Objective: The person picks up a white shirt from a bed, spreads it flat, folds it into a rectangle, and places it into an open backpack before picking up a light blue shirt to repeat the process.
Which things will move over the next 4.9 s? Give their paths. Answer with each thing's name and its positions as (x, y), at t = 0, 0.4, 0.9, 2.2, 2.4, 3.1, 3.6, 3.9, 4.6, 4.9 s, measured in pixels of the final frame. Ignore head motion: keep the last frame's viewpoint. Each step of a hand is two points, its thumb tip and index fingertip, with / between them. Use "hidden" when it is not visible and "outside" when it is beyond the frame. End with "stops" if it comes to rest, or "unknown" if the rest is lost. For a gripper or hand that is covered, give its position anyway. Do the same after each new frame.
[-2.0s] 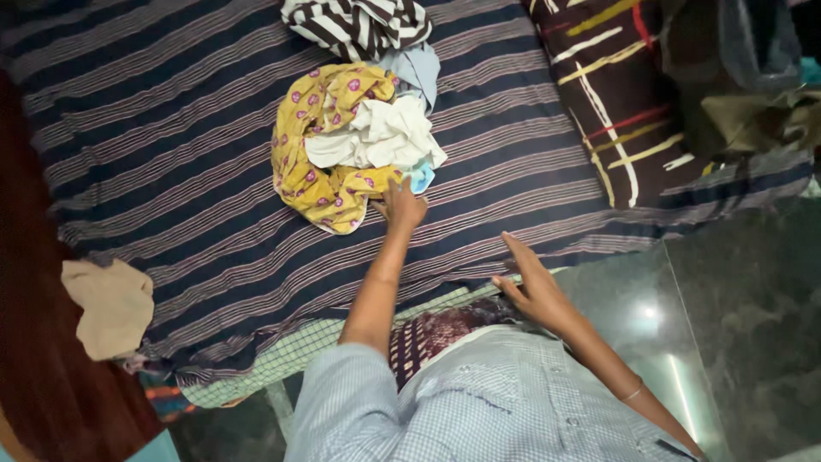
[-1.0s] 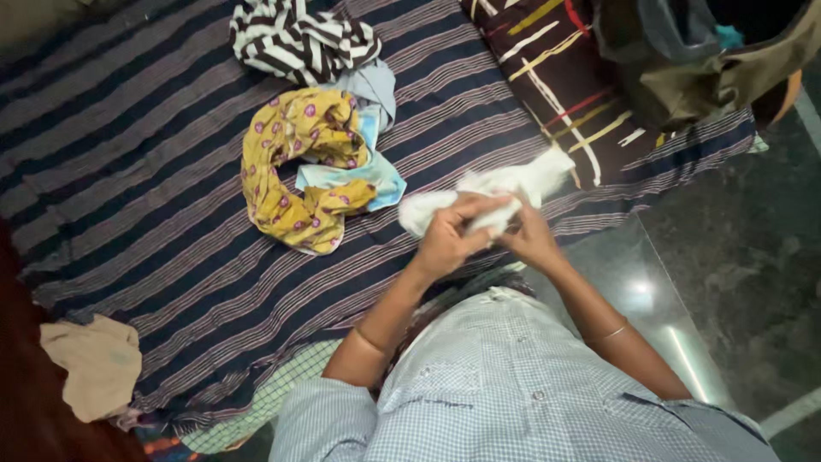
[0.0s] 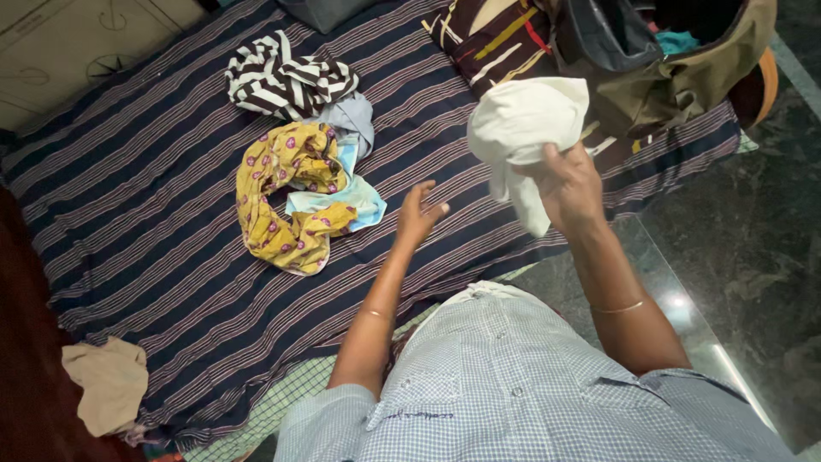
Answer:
white sleeveless shirt: (526, 131) (588, 151) (495, 208) (524, 226) (519, 230) (501, 222) (508, 223) (493, 226) (478, 231) (486, 246)
left hand: (448, 206)/(433, 182) (476, 208)/(480, 208) (466, 177)/(470, 166) (516, 221)/(510, 175) (503, 209)/(499, 196) (453, 194)/(461, 192) (460, 234)/(452, 225) (465, 213)/(464, 201) (451, 204)/(462, 203) (450, 225)/(448, 222)
right hand: (550, 146)/(542, 118) (713, 129)/(681, 89) (510, 199)/(514, 171) (544, 197)/(525, 192) (523, 224)/(527, 200) (531, 229)/(533, 202) (540, 202)/(528, 199) (539, 238)/(533, 221) (519, 238)/(517, 226) (511, 212)/(492, 214)

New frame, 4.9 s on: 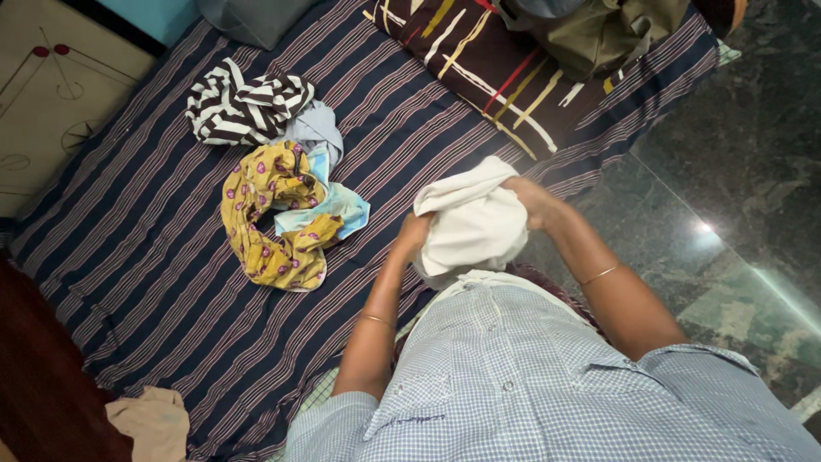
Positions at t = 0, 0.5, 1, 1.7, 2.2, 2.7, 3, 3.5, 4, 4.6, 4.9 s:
white sleeveless shirt: (472, 221) (446, 214) (493, 213) (445, 147) (438, 200) (399, 215) (380, 212) (424, 179) (409, 197) (448, 150) (416, 141)
left hand: (434, 206)/(434, 203) (395, 175)/(428, 177) (476, 227)/(490, 219) (353, 175)/(346, 151) (386, 220)/(365, 205) (312, 165)/(314, 174) (285, 150)/(291, 174) (459, 181)/(461, 206) (320, 170)/(295, 179) (356, 202)/(311, 174) (285, 182)/(279, 155)
right hand: (489, 181)/(471, 187) (478, 222)/(481, 218) (461, 196)/(437, 190) (544, 154)/(531, 133) (510, 198)/(505, 172) (486, 278)/(486, 268) (483, 241)/(483, 235) (429, 186)/(425, 170) (513, 225)/(501, 213) (584, 126)/(657, 71) (576, 141)/(588, 76)

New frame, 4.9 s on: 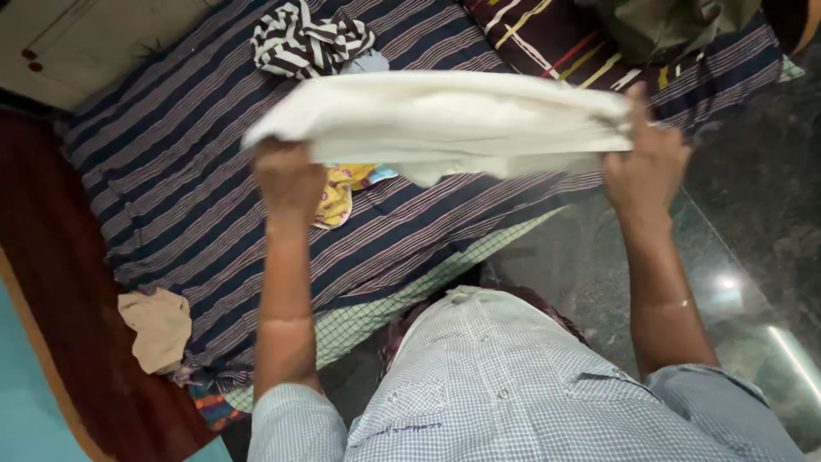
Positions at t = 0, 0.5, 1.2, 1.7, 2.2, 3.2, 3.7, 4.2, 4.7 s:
white sleeveless shirt: (449, 122) (499, 171) (487, 185) (481, 196) (483, 191) (491, 192) (477, 177) (507, 132) (420, 216)
left hand: (314, 138)/(312, 110) (405, 197)/(421, 185) (397, 210)/(381, 170) (390, 220)/(388, 206) (360, 182)/(354, 179) (332, 183)/(344, 161) (327, 142)/(325, 114) outside (293, 177)/(294, 171)
right hand: (613, 152)/(640, 87) (595, 173)/(634, 167) (650, 188)/(643, 187) (649, 188)/(646, 171) (661, 193)/(661, 190) (666, 212)/(664, 198) (639, 174)/(640, 169) (711, 241)/(732, 231) (438, 364)/(445, 357)

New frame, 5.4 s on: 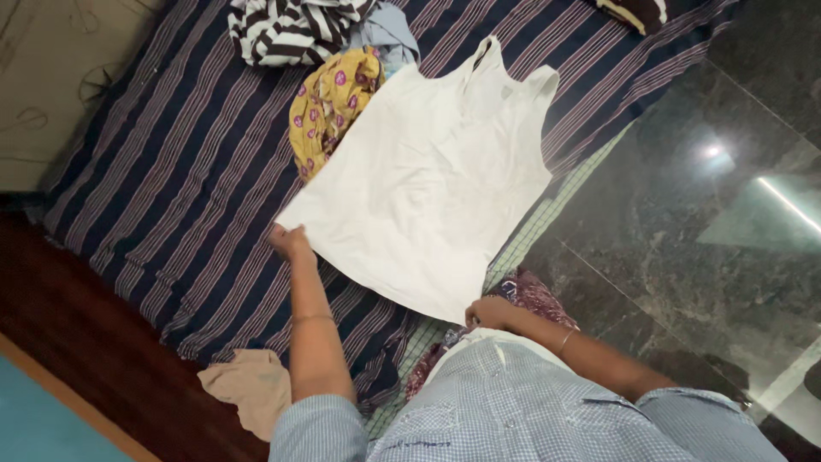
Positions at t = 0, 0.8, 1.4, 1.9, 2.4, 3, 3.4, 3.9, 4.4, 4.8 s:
white sleeveless shirt: (423, 193) (400, 160) (397, 150) (392, 137) (391, 140) (409, 120) (428, 140) (431, 161) (473, 121) (508, 100)
left hand: (303, 222)/(281, 220) (453, 136)/(444, 126) (441, 132)/(420, 117) (436, 132)/(419, 116) (435, 129)/(417, 109) (380, 90)/(367, 73) (377, 95)/(362, 92) (369, 102)/(355, 104) (322, 66)/(294, 61) (389, 81)/(356, 35)
right hand: (472, 327)/(472, 323) (509, 116)/(505, 114) (469, 53)/(465, 57) (450, 34)/(447, 48) (463, 45)/(462, 34) (495, 85)/(505, 82) (499, 197)/(523, 203) (507, 200)/(507, 207) (641, 65)/(657, 64) (682, 47)/(700, 28)

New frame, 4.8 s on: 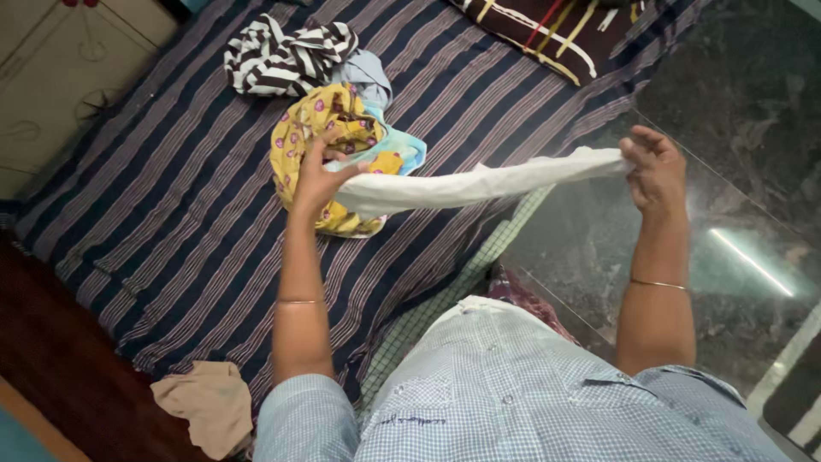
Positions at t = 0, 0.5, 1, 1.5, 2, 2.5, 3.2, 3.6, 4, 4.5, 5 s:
white sleeveless shirt: (475, 185) (475, 226) (494, 62) (475, 170) (477, 158) (471, 157) (471, 157) (472, 173) (468, 175) (468, 208) (463, 174)
yellow floral garment: (308, 141) (308, 141) (308, 141) (308, 141) (308, 141) (298, 187) (228, 231) stops
blue and white towel: (399, 148) (399, 148) (399, 148) (399, 148) (399, 148) (329, 134) (252, 186) stops
left hand: (367, 168)/(339, 129) (368, 194)/(377, 186) (326, 79)/(343, 68) (383, 248)/(393, 243) (376, 222)/(377, 198) (370, 196)/(377, 185) (403, 232)/(378, 220) (397, 240)/(399, 250) (379, 249)/(376, 259) (380, 273)/(368, 278) (370, 178)/(356, 180)
right hand: (622, 146)/(635, 131) (582, 212)/(578, 202) (677, 114)/(662, 93) (586, 242)/(573, 227) (537, 234)/(533, 220) (485, 247)/(478, 235) (488, 250)/(489, 238) (519, 233)/(518, 243) (547, 214)/(543, 214) (588, 254)/(588, 251) (572, 157)/(584, 155)

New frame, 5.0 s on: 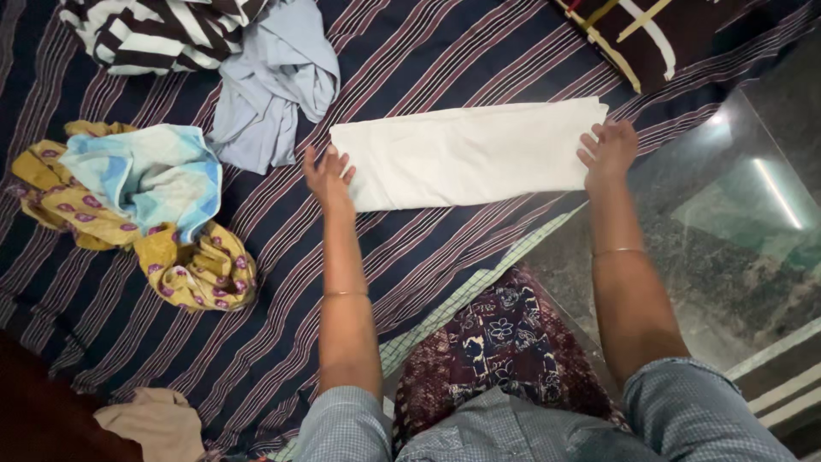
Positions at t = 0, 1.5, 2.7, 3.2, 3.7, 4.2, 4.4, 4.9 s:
white sleeveless shirt: (468, 154) (455, 145) (491, 147) (490, 150) (483, 156) (467, 149) (442, 156) (441, 142)
left hand: (334, 154)/(312, 151) (343, 158)/(311, 143) (493, 173)/(464, 142) (457, 184)/(434, 137) (472, 198)/(458, 162) (474, 188)/(475, 160) (474, 198)/(464, 184) (459, 246)/(449, 218)
right hand: (608, 127)/(620, 122) (524, 107)/(551, 80) (416, 242)/(425, 212) (433, 197)/(444, 164) (539, 171)/(581, 162) (503, 163)/(517, 143) (420, 187)/(427, 147) (459, 155)/(459, 128)

